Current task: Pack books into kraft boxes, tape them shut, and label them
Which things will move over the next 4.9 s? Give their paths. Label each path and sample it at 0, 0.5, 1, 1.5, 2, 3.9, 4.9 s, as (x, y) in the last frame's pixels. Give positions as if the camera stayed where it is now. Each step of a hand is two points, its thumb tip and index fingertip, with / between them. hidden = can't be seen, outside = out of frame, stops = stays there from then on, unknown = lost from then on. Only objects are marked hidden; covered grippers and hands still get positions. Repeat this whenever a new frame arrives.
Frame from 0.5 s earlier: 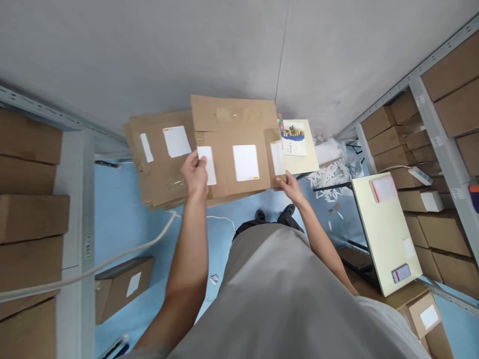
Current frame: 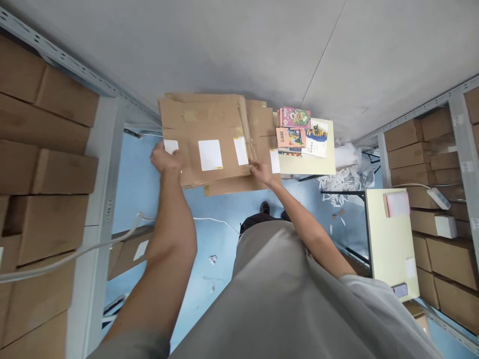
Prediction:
kraft box with taped, labeled flaps: (261, 143) (260, 146) (258, 139) (321, 108) (387, 181) (451, 253) (463, 262)
left hand: (181, 147)/(181, 138) (223, 154)/(214, 139) (249, 175)/(255, 158) (257, 176)/(262, 165) (338, 172)/(332, 170) (435, 218)/(435, 217) (442, 234)/(439, 233)
right hand: (250, 164)/(251, 164) (268, 159)/(272, 160) (265, 160)/(265, 161) (341, 153)/(342, 157) (402, 240)/(396, 244) (450, 292)/(442, 288) (460, 290)/(451, 285)

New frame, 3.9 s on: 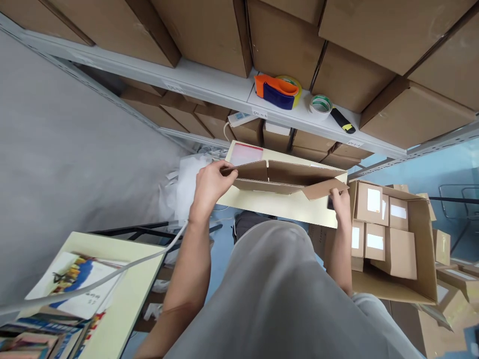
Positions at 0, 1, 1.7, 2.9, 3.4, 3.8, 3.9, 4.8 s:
kraft box with taped, labeled flaps: (283, 177) (289, 182) (293, 179) (291, 179) (290, 177) stops
left hand: (235, 171)/(235, 169) (252, 181)/(251, 184) (279, 194)/(268, 168) (270, 181)/(272, 167) (264, 169)/(263, 164) (266, 172)/(257, 161) (267, 172)/(264, 163) (264, 168)/(266, 169)
right hand: (332, 188)/(331, 184) (328, 185)/(326, 181) (309, 202)/(314, 193) (309, 191)/(317, 185) (320, 184)/(321, 184) (319, 181)/(323, 180) (320, 182)/(317, 185) (316, 181)/(310, 182)

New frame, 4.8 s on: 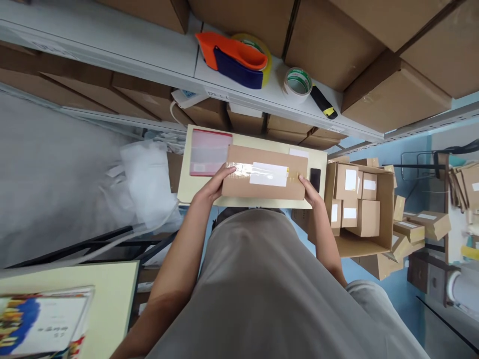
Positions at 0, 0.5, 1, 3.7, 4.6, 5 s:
kraft box with taped, labeled flaps: (266, 174) (267, 182) (266, 182) (267, 188) (269, 185) (270, 176)
left hand: (237, 167)/(239, 164) (233, 176)/(233, 179) (231, 175)/(231, 178) (239, 171)/(238, 166) (252, 173)/(236, 159) (253, 163)/(237, 149)
right hand: (298, 174)/(291, 174) (298, 184)/(292, 179) (297, 182)/(290, 177) (297, 187)/(293, 187) (299, 183)/(292, 184) (299, 172)/(293, 174)

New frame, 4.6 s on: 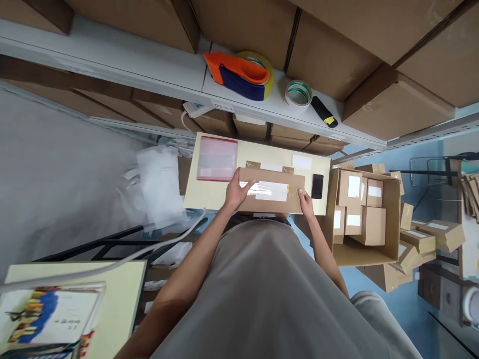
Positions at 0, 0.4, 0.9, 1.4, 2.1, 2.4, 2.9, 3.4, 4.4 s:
kraft box with taped, labeled flaps: (270, 190) (272, 182) (273, 179) (272, 180) (270, 186) stops
orange and blue tape dispenser: (240, 75) (240, 75) (240, 75) (240, 75) (241, 69) (244, 70) (262, 148) (272, 172) (272, 196)
left hand: (254, 179)/(241, 164) (256, 168)/(242, 155) (258, 168)/(244, 154) (258, 167)/(245, 153) (252, 103)/(258, 99) (231, 122)/(239, 115) (251, 176)/(249, 170) (257, 188)/(255, 180) (263, 186)/(257, 186)
right hand: (300, 189)/(294, 190) (301, 178)/(295, 180) (300, 177)/(296, 180) (299, 179)/(303, 173) (257, 94)/(254, 66) (243, 86)/(247, 69) (250, 165)/(255, 154) (260, 188)/(261, 175) (268, 209)/(272, 200)

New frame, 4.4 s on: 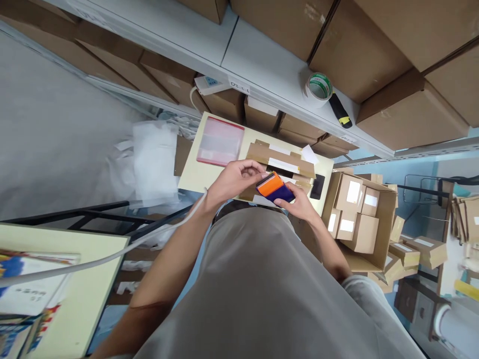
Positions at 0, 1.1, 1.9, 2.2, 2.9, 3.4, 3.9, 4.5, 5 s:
kraft box with taped, labeled flaps: (280, 172) (269, 172) (268, 171) (269, 172) (271, 175) (268, 174) (265, 174) (270, 174) (272, 173)
orange and blue tape dispenser: (275, 188) (290, 173) (277, 172) (277, 171) (298, 179) (333, 193) (312, 187) (308, 188) (311, 196)
left hand: (273, 174)/(263, 175) (243, 159)/(239, 163) (237, 156)/(233, 159) unknown
right hand: (271, 200)/(275, 192) (286, 178)/(293, 179) (272, 174)/(284, 177) (271, 174)/(283, 177) (293, 185)/(305, 191) (329, 196)/(337, 201) (305, 188)/(309, 187) (311, 186)/(310, 185) unknown

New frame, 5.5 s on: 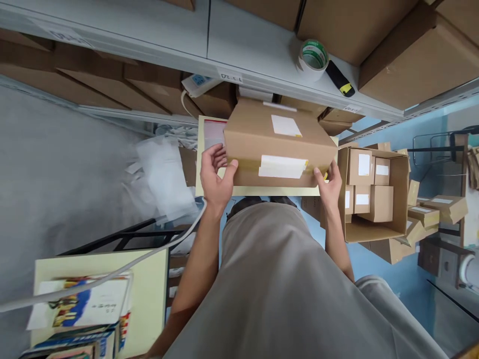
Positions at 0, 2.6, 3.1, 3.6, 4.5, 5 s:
kraft box with taped, labeled flaps: (278, 148) (274, 150) (275, 150) (258, 153) (255, 150) (255, 154)
red book in translucent wrap: (214, 135) (214, 135) (218, 139) (144, 103) (263, 162) (260, 158)
left hand: (231, 158)/(222, 144) (227, 143)/(204, 143) (208, 146)/(205, 145) (131, 144)/(109, 133) (254, 159)/(256, 156) (245, 165)/(233, 139)
right hand: (317, 166)/(329, 151) (318, 161)/(317, 164) (313, 163)/(312, 165) (305, 161)/(304, 164) (304, 160)/(302, 163) (301, 161)/(300, 163)

